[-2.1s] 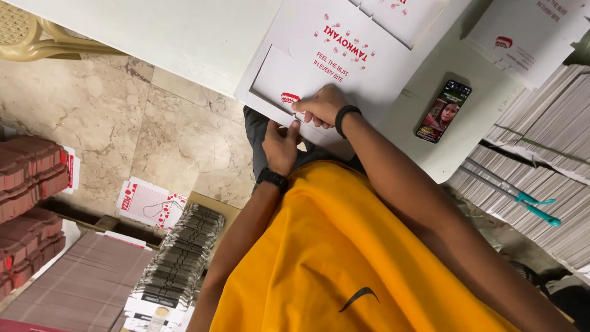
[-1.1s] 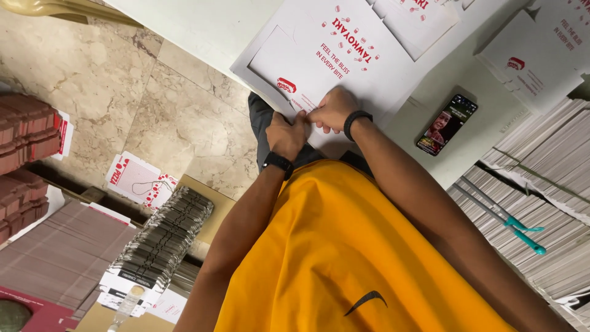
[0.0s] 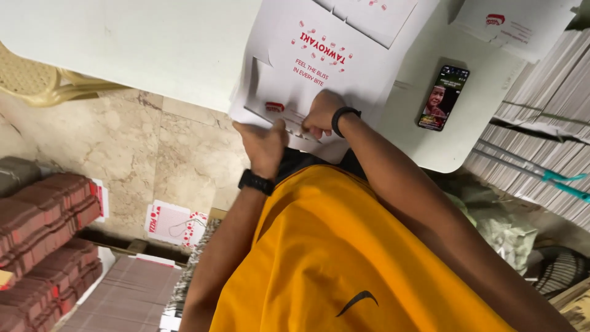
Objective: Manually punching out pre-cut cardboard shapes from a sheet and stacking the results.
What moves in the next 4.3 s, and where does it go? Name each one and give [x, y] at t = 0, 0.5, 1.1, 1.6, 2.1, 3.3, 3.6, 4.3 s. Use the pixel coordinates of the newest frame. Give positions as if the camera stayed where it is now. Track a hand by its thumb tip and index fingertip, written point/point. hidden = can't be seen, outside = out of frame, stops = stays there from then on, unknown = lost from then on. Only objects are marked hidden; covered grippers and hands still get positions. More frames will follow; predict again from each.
stack of white die-cut Tawkoyaki cardboard sheets: [327, 53] [325, 45] [325, 39] [329, 33] [342, 22] [337, 18] [337, 19] [333, 30]
left hand: [276, 117]/[238, 107] [246, 94]/[211, 77] [268, 95]/[268, 47] [320, 143]/[366, 95] [316, 141]/[362, 84] [318, 132]/[362, 84] [331, 138]/[365, 59] [317, 125]/[354, 64]
right hand: [306, 127]/[311, 132] [356, 133]/[352, 147] [343, 149]/[329, 147] [341, 150]/[325, 145] [350, 143]/[325, 156] [345, 123]/[357, 129] [342, 110]/[335, 130] [358, 107]/[329, 114]

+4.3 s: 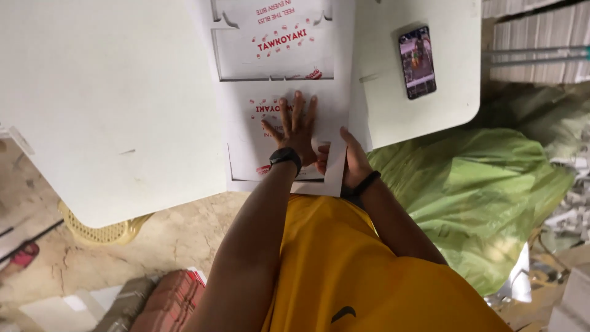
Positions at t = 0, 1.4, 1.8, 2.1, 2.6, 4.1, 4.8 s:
left hand: [315, 160]/[314, 99] [309, 112]/[266, 69] [316, 105]/[259, 62] [317, 104]/[259, 60] [316, 106]/[257, 61] [322, 126]/[265, 76] [326, 124]/[260, 77]
right hand: [339, 129]/[320, 147] [330, 101]/[341, 107] [327, 103]/[341, 116] [331, 102]/[342, 115] [318, 93]/[335, 107] [329, 131]/[340, 131] [325, 131]/[339, 132]

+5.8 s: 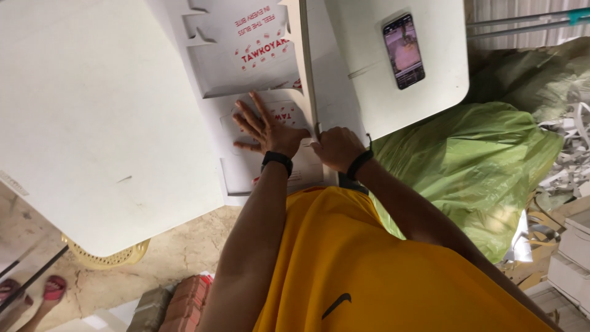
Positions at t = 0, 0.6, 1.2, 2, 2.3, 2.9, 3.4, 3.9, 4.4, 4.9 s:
left hand: [314, 132]/[250, 95] [313, 129]/[248, 93] [312, 128]/[248, 92] [314, 125]/[245, 89] [305, 140]/[259, 93] [314, 161]/[282, 96] [311, 161]/[279, 95] [317, 130]/[257, 89] [310, 124]/[251, 89] [297, 130]/[254, 86]
right hand: [311, 141]/[327, 151] [309, 142]/[327, 155] [311, 146]/[334, 157] [315, 142]/[325, 150] [314, 141]/[324, 144] [318, 138]/[319, 145] [319, 140]/[335, 135] [318, 138]/[322, 137] [304, 145]/[314, 145] [295, 148]/[306, 145]

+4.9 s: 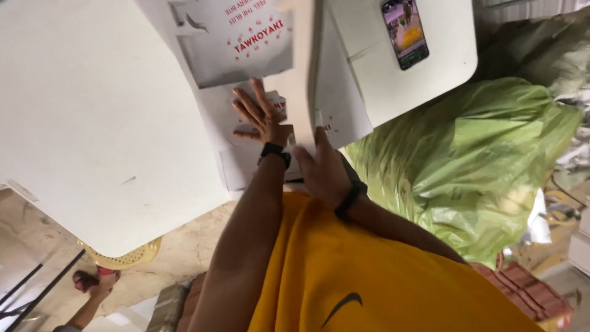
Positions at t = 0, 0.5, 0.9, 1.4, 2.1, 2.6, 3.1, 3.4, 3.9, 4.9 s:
stack of white die-cut Tawkoyaki cardboard sheets: [254, 85] [267, 86] [264, 84] [264, 91] [266, 87] [263, 85] [263, 88] [258, 91] [264, 95] [264, 99]
left hand: [299, 120]/[252, 78] [292, 126]/[243, 89] [214, 117]/[208, 113] [224, 112]/[220, 122] [227, 113]/[216, 128] [241, 107]/[239, 83] [261, 98]/[253, 91] [252, 98]/[252, 95] [252, 100]/[250, 97] [224, 132]/[220, 137]
right hand: [297, 139]/[308, 136] [324, 131]/[330, 128] [334, 123]/[346, 116] [232, 124]/[248, 140] [226, 123]/[241, 134] [241, 111]/[246, 129] [255, 111]/[258, 132] [255, 112]/[257, 130] [249, 117]/[259, 127] [239, 131]/[250, 146]

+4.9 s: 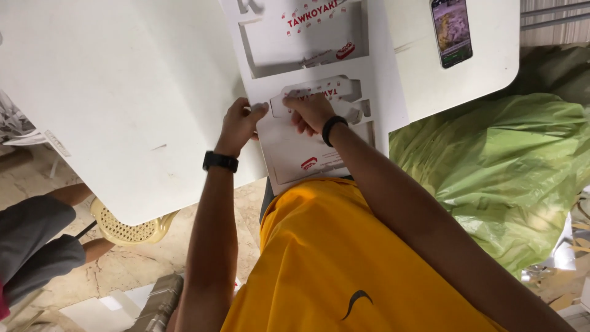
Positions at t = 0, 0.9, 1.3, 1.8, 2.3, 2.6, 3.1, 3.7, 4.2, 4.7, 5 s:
left hand: [268, 104]/[261, 110] [265, 123]/[261, 117] [262, 127]/[257, 126] [264, 126]/[256, 125] [262, 132]/[259, 130] [261, 130]/[255, 127] [265, 130]/[254, 124] [264, 119]/[253, 120] [265, 119]/[255, 123] [274, 124]/[263, 127] [277, 146]/[264, 139]
right hand: [283, 105]/[291, 122] [270, 131]/[286, 146] [267, 130]/[285, 144] [267, 128]/[283, 143] [268, 129]/[284, 142] [268, 130]/[284, 143] [267, 127]/[283, 142] [269, 127]/[286, 142] [267, 124]/[284, 141] [276, 129]/[285, 141] [273, 130]/[282, 139]

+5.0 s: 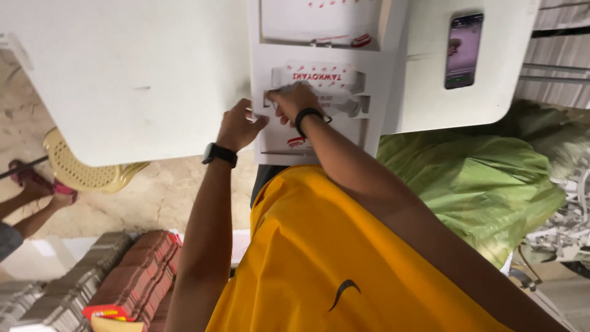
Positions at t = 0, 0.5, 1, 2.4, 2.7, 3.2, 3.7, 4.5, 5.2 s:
stack of white die-cut Tawkoyaki cardboard sheets: [323, 63] [324, 63] [321, 64] [321, 65] [328, 60] [326, 63] [334, 57] [327, 60] [332, 55]
left hand: [266, 119]/[254, 108] [282, 121]/[263, 117] [268, 104]/[274, 121] [273, 104]/[264, 110] [277, 103]/[268, 109] [277, 98]/[279, 112] [286, 91]/[281, 112] [277, 99]/[277, 113] [275, 95]/[256, 100]
right hand: [267, 98]/[274, 110] [275, 125]/[283, 133] [268, 101]/[279, 120] [283, 131]/[294, 139] [287, 131]/[294, 138] [359, 121]/[368, 113] [372, 119]/[368, 99] [372, 117]/[374, 106] [376, 116]/[376, 108]

